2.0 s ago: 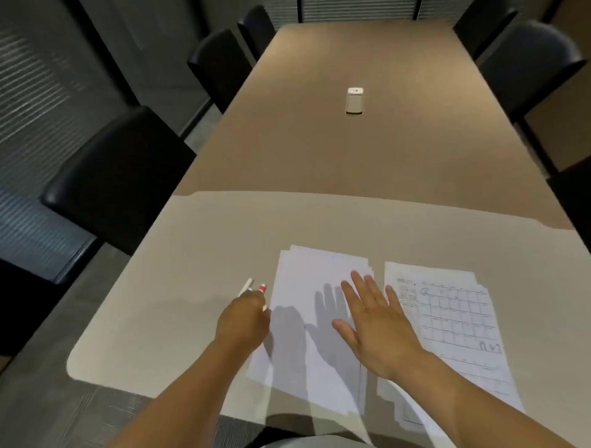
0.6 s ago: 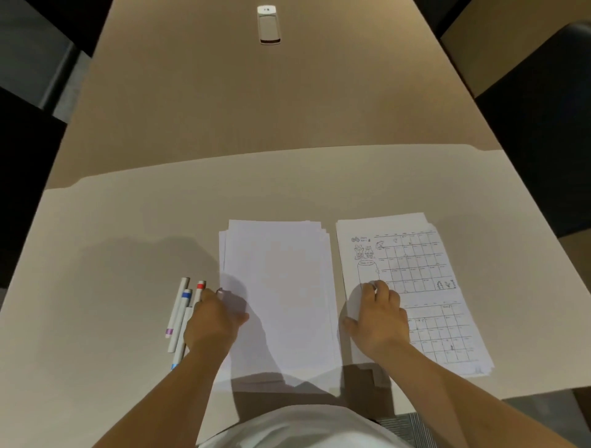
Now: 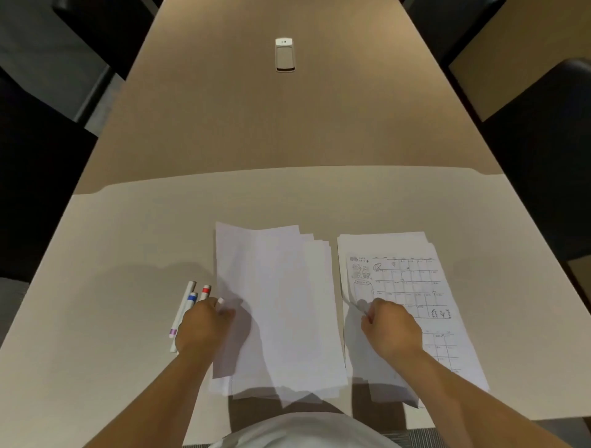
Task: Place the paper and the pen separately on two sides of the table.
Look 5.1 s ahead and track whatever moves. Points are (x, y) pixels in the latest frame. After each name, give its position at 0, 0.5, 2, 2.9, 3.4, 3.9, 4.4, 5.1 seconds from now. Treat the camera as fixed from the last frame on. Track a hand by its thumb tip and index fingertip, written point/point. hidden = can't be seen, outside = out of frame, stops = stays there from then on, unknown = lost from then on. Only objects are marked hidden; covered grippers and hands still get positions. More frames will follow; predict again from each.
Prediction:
blank white sheet: (262, 303) (262, 291) outside (59, 146) (121, 150) (154, 149) (144, 153) (155, 143)
calendar grid sheet: (406, 323) (410, 330) (26, 298) (48, 226) (118, 228) (134, 212) stops
white marker with orange cap: (219, 303) (213, 305) outside (30, 115) (108, 117) (141, 122) (147, 136) (148, 138)
left hand: (225, 305)/(220, 313) (217, 304)/(222, 317) outside (15, 110)/(12, 120) (97, 116)/(101, 119) (134, 122)/(133, 123) (135, 132)/(151, 123) (133, 155)/(155, 144)
right hand: (368, 311)/(372, 320) (366, 309)/(385, 322) (45, 267)/(28, 282) (60, 191)/(45, 205) (75, 221)/(113, 211) (91, 203)/(125, 192) (92, 198)/(125, 189) (87, 198)/(122, 190)

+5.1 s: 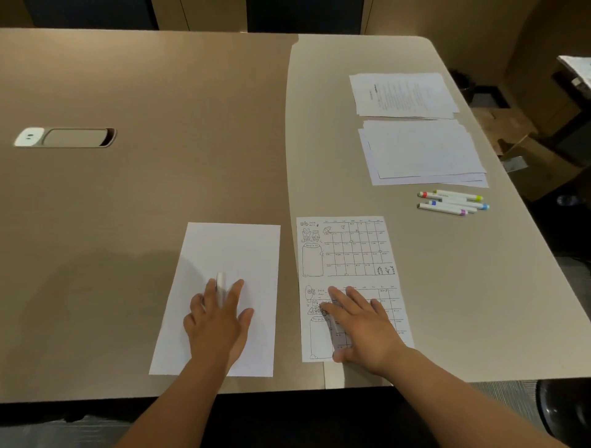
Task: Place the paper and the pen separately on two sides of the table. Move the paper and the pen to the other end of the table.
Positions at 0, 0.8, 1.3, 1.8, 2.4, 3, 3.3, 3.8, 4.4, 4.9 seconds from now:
white marker with orange cap: (221, 291) (212, 305) stops
printed sheet with title and blacked-out words: (403, 95) (403, 95) (403, 95) (403, 95) (403, 95) (403, 95) (403, 95) (403, 95) (406, 95) (417, 100)
white marker with yellow-green cap: (459, 195) (459, 195) (459, 195) (459, 195) (459, 195) (449, 184) (443, 178) (433, 149) (432, 153) (434, 148)
left hand: (253, 306)/(236, 278) (355, 290)/(338, 309) outside (571, 204)/(583, 214) (482, 191)/(472, 195) (460, 194)/(436, 197) (456, 177)/(447, 184) (448, 138)/(421, 152) (445, 142)/(424, 155) (439, 138)/(425, 144)
right hand: (333, 353)/(322, 299) (423, 313)/(442, 337) outside outside (578, 133)/outside (505, 118)/(522, 107) (469, 111)/(481, 104) (441, 116)/(411, 96) (432, 97)/(424, 97) (436, 88)/(435, 88)

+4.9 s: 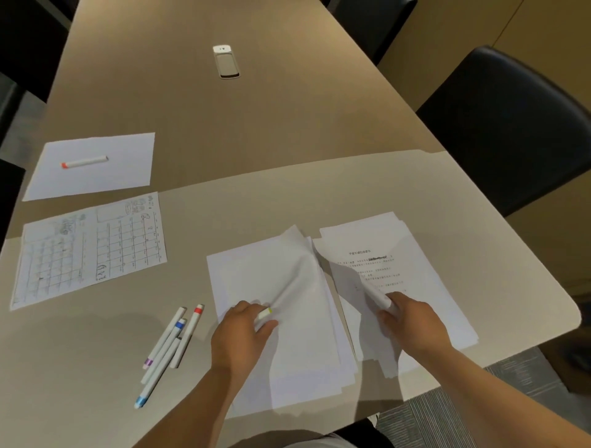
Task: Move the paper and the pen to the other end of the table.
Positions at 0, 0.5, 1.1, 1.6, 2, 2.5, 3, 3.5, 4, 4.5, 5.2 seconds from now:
blank white sheet: (282, 309) (360, 277) (568, 240) outside outside outside (491, 47) (416, 125) (408, 180) stops
printed sheet with title and blacked-out words: (379, 300) (420, 279) outside outside outside outside (463, 25) (396, 81) (373, 132) stops
white marker with yellow-green cap: (263, 315) (333, 275) (554, 233) outside outside outside (531, 50) (441, 129) (420, 180) (426, 184) (437, 169)
left hand: (274, 317)/(268, 303) (346, 275)/(337, 286) (570, 234)/(545, 248) outside outside outside (514, 55)/(529, 64) (441, 132)/(443, 136) (426, 176)/(418, 181) (432, 181)/(425, 185) (440, 156)/(434, 159)
right hand: (381, 308)/(383, 309) (444, 282)/(455, 287) outside outside outside outside (494, 9)/(501, 5) (429, 57)/(425, 50) (414, 134)/(391, 137) (415, 130)/(391, 129) (422, 124)/(405, 126)

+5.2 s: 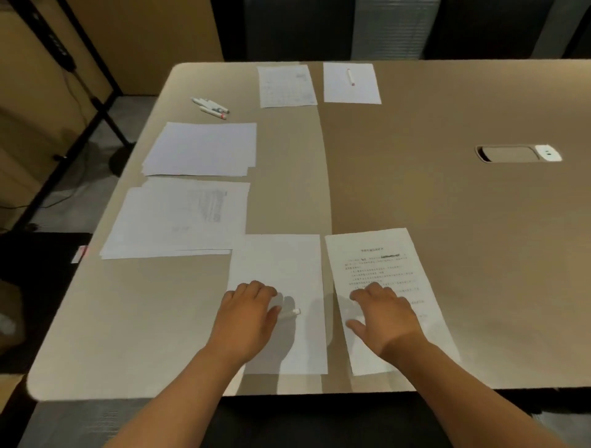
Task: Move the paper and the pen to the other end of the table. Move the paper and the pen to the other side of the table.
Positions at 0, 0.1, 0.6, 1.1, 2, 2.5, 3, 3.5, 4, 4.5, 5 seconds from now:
blank white sheet: (203, 149) (203, 149) (203, 149) (203, 149) (203, 149) (203, 149) (203, 149) (203, 149) (203, 149) (199, 148) (183, 136)
printed text sheet: (180, 215) (180, 215) (180, 215) (180, 215) (180, 215) (180, 215) (180, 215) (180, 215) (180, 215) (177, 185) (162, 166)
white marker with red cap: (213, 113) (213, 113) (213, 113) (213, 113) (213, 113) (213, 113) (213, 113) (219, 112) (187, 156) (189, 150) (180, 128)
left hand: (275, 308)/(273, 297) (252, 307)/(253, 309) (33, 363)/(34, 370) outside (42, 139)/(29, 135) (134, 98)/(144, 99) (202, 101)/(214, 105) (211, 109)/(215, 109) (162, 161)/(203, 152) (174, 150)/(196, 153) (169, 123)/(184, 139)
right hand: (345, 314)/(349, 292) (319, 305)/(329, 305) (123, 348)/(144, 358) (33, 290)/(38, 305) (76, 155)/(76, 168) (141, 128)/(131, 132) (173, 120)/(166, 126) (174, 145)/(181, 158) (171, 177)/(188, 196) (168, 177)/(192, 164) (171, 141)/(179, 136)

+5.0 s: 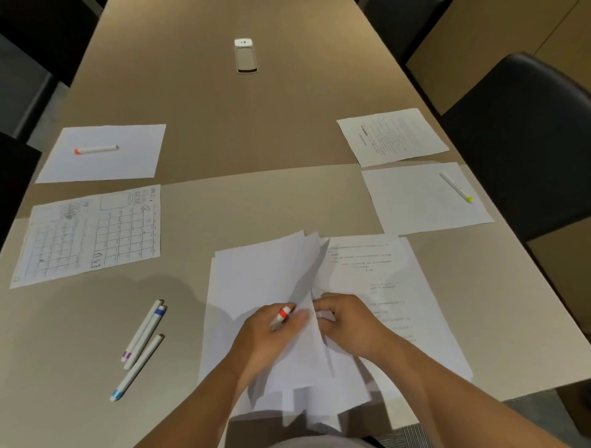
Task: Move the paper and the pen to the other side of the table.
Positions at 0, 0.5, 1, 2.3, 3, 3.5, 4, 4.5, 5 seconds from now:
blank white sheet: (282, 319) (279, 333) (330, 350) outside outside outside outside outside (367, 3)
printed text sheet: (337, 337) (330, 346) (411, 345) outside outside outside outside outside outside
white marker with red cap: (282, 316) (271, 307) (317, 306) outside outside outside outside outside outside
left hand: (304, 309)/(295, 307) (282, 306)/(275, 321) (327, 305)/(318, 320) outside outside outside outside outside (350, 22)/(344, 24)
right hand: (311, 320)/(297, 314) (319, 320)/(311, 317) (415, 317)/(410, 311) outside outside outside outside outside (345, 9)/(343, 15)

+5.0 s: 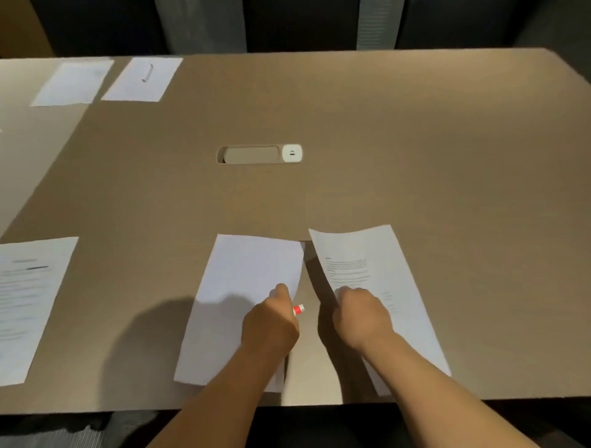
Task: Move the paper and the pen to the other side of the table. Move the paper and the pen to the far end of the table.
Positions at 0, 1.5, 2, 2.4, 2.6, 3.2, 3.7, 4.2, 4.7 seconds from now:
blank white sheet: (242, 309) (251, 299) stops
printed text sheet: (377, 300) (347, 286) (347, 286) (347, 286) (347, 286) (347, 286) (347, 286) (347, 286) hidden
white marker with red cap: (296, 310) (269, 322) stops
left hand: (298, 307)/(287, 290) outside outside outside outside outside outside outside outside
right hand: (343, 305)/(341, 302) outside outside outside outside outside outside outside outside

